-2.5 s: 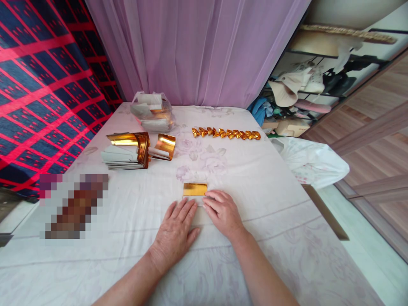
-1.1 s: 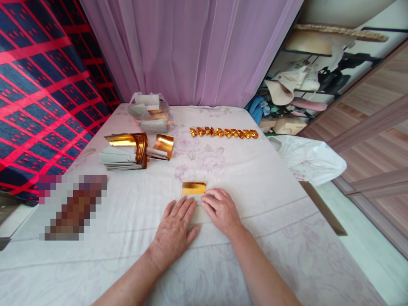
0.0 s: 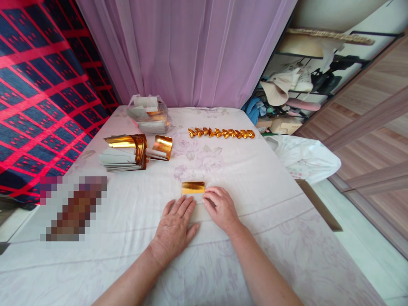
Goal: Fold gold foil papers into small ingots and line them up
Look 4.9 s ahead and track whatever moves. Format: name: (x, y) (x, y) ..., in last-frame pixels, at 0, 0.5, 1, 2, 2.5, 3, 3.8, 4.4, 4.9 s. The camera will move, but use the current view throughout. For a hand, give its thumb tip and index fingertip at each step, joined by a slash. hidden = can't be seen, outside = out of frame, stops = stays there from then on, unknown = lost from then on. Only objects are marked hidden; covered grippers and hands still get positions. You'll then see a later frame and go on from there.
left hand: (198, 222)/(196, 204) (198, 222)/(197, 203) (198, 222)/(198, 203) (184, 224)/(187, 205) (181, 219)/(184, 205) (184, 221)/(186, 205) (196, 216)/(198, 200) (186, 221)/(189, 203) (186, 221)/(189, 202)
right hand: (205, 199)/(201, 199) (199, 200)/(203, 200) (207, 201)/(204, 200) (206, 201)/(204, 200) (208, 200)/(204, 199) (189, 215)/(187, 197) (198, 218)/(198, 196) (199, 215)/(198, 196) (186, 222)/(187, 198)

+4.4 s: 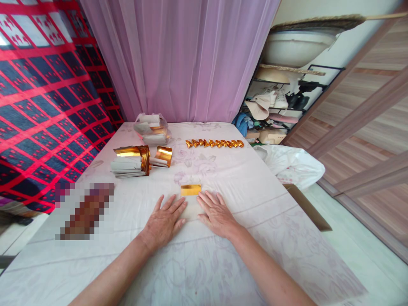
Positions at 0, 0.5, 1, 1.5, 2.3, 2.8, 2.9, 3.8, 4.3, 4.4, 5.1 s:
left hand: (185, 220)/(188, 205) (186, 220)/(188, 204) (185, 219)/(188, 205) (184, 218)/(188, 204) (185, 220)/(186, 205) (185, 220)/(186, 205) (185, 220)/(186, 205) (184, 219)/(181, 196) (185, 219)/(184, 201) stops
right hand: (198, 215)/(196, 198) (186, 220)/(187, 200) (196, 217)/(195, 200) (192, 220)/(190, 202) (196, 202)/(193, 194) (197, 202)/(193, 195) (197, 203)/(193, 195) (197, 204)/(193, 199) (202, 207)/(197, 208) (203, 208)/(198, 209) (198, 214)/(196, 214)

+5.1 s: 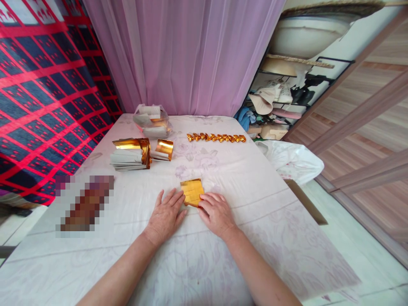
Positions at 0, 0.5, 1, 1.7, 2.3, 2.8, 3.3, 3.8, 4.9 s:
gold foil paper sheet with white back: (193, 193) (192, 195) (194, 195) (194, 198) (192, 187) (187, 183) (193, 194) (193, 196) (197, 198)
left hand: (184, 210)/(186, 198) (183, 205)/(185, 198) (184, 208)/(185, 198) (185, 208)/(186, 197) (186, 204)/(190, 194) (191, 197)/(191, 192) (186, 193)/(186, 199) (179, 199)/(182, 189) (200, 218)/(197, 202)
right hand: (199, 208)/(197, 208) (199, 208)/(198, 208) (203, 191)/(200, 180) (201, 190)/(201, 190) (201, 184)/(199, 179) (195, 193)/(192, 190) (203, 186)/(202, 190) (202, 190)/(201, 194) (206, 202)/(201, 196)

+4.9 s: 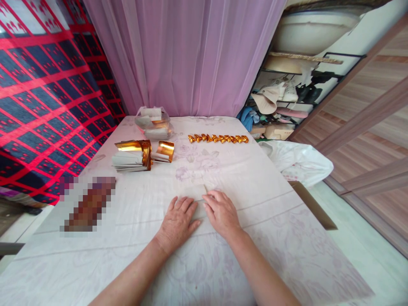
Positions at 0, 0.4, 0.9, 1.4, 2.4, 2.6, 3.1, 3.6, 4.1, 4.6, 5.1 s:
left hand: (200, 220)/(198, 204) (200, 219)/(197, 202) (200, 219)/(197, 203) (200, 218)/(197, 202) (196, 213)/(197, 203) (196, 213)/(197, 202) (198, 220)/(197, 203) (194, 212)/(195, 209) (186, 206)/(193, 192) (190, 211)/(197, 201) (193, 213)/(197, 203)
right hand: (207, 204)/(202, 198) (209, 206)/(205, 201) (204, 198)/(203, 198) (210, 198)/(204, 196) (209, 199)/(204, 197) (218, 209)/(204, 203) (214, 211)/(201, 205) (210, 207)/(205, 206) (207, 199)/(209, 206) stops

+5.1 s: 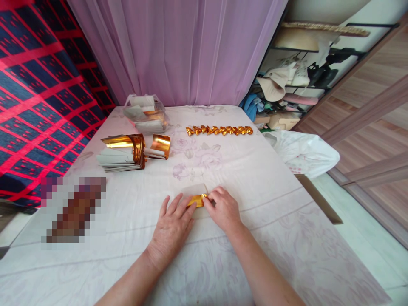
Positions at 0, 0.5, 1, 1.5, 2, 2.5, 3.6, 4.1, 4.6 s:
left hand: (192, 217)/(197, 205) (204, 230)/(203, 210) (204, 231)/(202, 210) (204, 231)/(202, 210) (205, 231)/(202, 209) (206, 230)/(201, 207) (204, 230)/(202, 207) (201, 230)/(200, 207) (192, 229)/(190, 210)
right hand: (206, 197)/(209, 204) (207, 197)/(209, 204) (207, 197)/(208, 201) (208, 197)/(208, 201) (209, 196)/(208, 197) (210, 195)/(205, 196) (203, 198)/(199, 200) stops

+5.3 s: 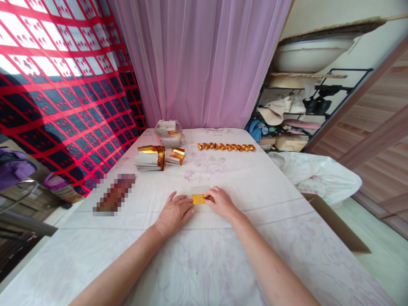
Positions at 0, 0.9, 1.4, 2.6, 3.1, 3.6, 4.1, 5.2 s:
left hand: (193, 210)/(196, 207) (199, 219)/(201, 204) stops
right hand: (207, 200)/(204, 198) (207, 199)/(205, 202) (199, 216)/(207, 217) (201, 218)/(212, 220) (201, 218)/(212, 221) (200, 218)/(212, 221) (199, 218)/(211, 221) (203, 216)/(199, 207)

